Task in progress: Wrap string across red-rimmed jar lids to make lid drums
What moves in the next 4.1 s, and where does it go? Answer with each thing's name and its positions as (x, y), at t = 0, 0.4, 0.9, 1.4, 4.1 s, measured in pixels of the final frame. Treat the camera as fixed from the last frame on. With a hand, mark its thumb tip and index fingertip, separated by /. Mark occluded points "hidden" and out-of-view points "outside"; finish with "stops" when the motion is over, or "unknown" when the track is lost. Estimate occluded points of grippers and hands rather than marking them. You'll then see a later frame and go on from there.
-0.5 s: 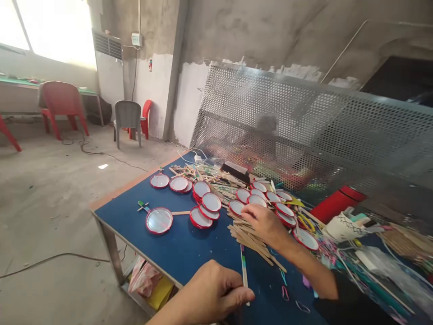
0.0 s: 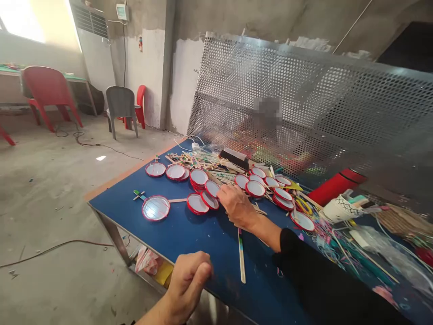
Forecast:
red-rimmed white jar lid: (213, 189) (242, 205) (242, 248) (235, 252) (240, 269)
left hand: (208, 265)/(206, 289) (236, 247)/(234, 243) (242, 237)/(232, 247) (242, 235)/(231, 239) (242, 250)/(237, 256)
right hand: (223, 196)/(221, 201) (245, 217)/(245, 221) (258, 241)/(253, 244) (313, 223)/(316, 219) unknown

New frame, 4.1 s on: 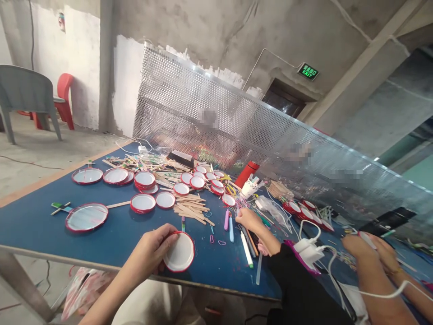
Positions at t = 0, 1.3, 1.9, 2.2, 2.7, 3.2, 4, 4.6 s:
red-rimmed white jar lid: (179, 252) (176, 277) (177, 250) (178, 255) (174, 251) (173, 251) (168, 251) (168, 259)
pale pink elastic string: hidden (178, 236) (175, 256) (174, 262) hidden hidden hidden hidden
left hand: (179, 235)/(177, 243) (182, 248)/(172, 251) (175, 230)/(166, 241) (175, 236)/(172, 239) (172, 235)/(167, 237) (173, 236)/(171, 236) (168, 232)/(171, 231) (176, 232)/(172, 240)

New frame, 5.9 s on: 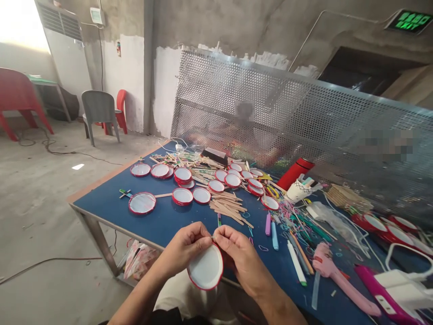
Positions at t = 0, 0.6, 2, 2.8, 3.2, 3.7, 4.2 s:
red-rimmed white jar lid: (206, 266) (211, 267) (211, 255) (210, 250) (210, 249) (224, 232) (224, 237)
teal elastic string: (212, 238) (224, 252) (204, 261) hidden hidden hidden hidden
left hand: (215, 236)/(207, 245) (215, 238)/(212, 248) (208, 228)/(208, 237) (206, 227)/(208, 233) (216, 237)/(208, 226) (214, 245)/(211, 230) (210, 248)/(212, 233)
right hand: (214, 234)/(217, 245) (240, 254)/(238, 277) (207, 280)/(198, 284) unknown

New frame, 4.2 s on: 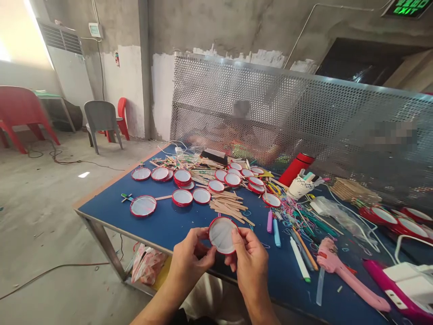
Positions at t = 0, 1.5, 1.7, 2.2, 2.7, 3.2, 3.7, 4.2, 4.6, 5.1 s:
red-rimmed white jar lid: (223, 236) (224, 240) (224, 243) (218, 258) (218, 261) (214, 256) (212, 262) stops
left hand: (210, 247)/(211, 233) (210, 244)/(213, 226) (213, 246)/(215, 226) (210, 240)/(214, 242) (210, 242)/(216, 245) (209, 238)/(214, 241) (208, 239)/(215, 244) stops
right hand: (234, 227)/(230, 234) (235, 230)/(230, 239) (235, 233)/(230, 242) (225, 247)/(221, 255) (224, 249)/(221, 258) (224, 246)/(224, 244) (218, 247)/(211, 247) (222, 239)/(219, 245) (224, 238)/(220, 246) (228, 237)/(220, 239)

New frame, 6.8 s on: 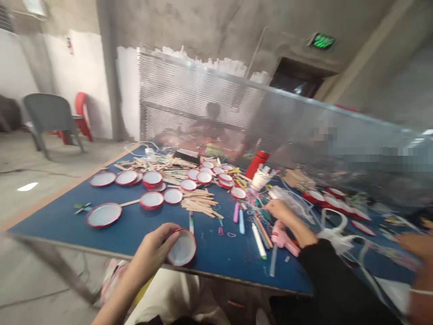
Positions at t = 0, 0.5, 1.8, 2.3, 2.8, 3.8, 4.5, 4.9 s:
red-rimmed white jar lid: (181, 247) (175, 266) (174, 272) (177, 271) (178, 263) (178, 264) (177, 262) (180, 259)
purple-pink elastic string: hidden (186, 233) (190, 238) (194, 255) (192, 254) (188, 251) (180, 262) (182, 260)
left hand: (179, 232)/(182, 234) (178, 241)/(179, 242) (181, 244)/(177, 251) (180, 248)/(180, 253) (176, 244)/(178, 249) (177, 245)/(181, 252) (174, 239)/(175, 245) (173, 237)/(175, 242)
right hand: (265, 190)/(267, 189) (191, 227)/(190, 238) (204, 229)/(202, 239) (201, 270)/(195, 269) (180, 278)/(171, 278) (195, 258)/(190, 256) (188, 284)/(182, 287) (191, 278)/(187, 283)

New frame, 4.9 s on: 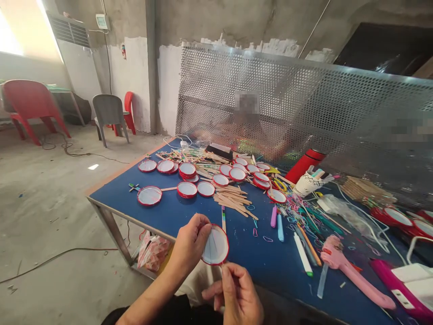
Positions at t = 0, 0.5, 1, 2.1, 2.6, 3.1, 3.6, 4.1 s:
left hand: (208, 224)/(209, 229) (211, 229)/(212, 234) (209, 232)/(210, 235) (212, 237)/(216, 240) (211, 230)/(217, 233) (214, 227)/(214, 229) (216, 229)/(214, 235) (214, 227)/(214, 235)
right hand: (226, 266)/(219, 269) (234, 261)/(227, 261) (221, 235)/(217, 244) (223, 234)/(219, 242) (234, 236)/(227, 241) (223, 240)/(217, 236) (297, 200)/(301, 199) (295, 196)/(297, 197)

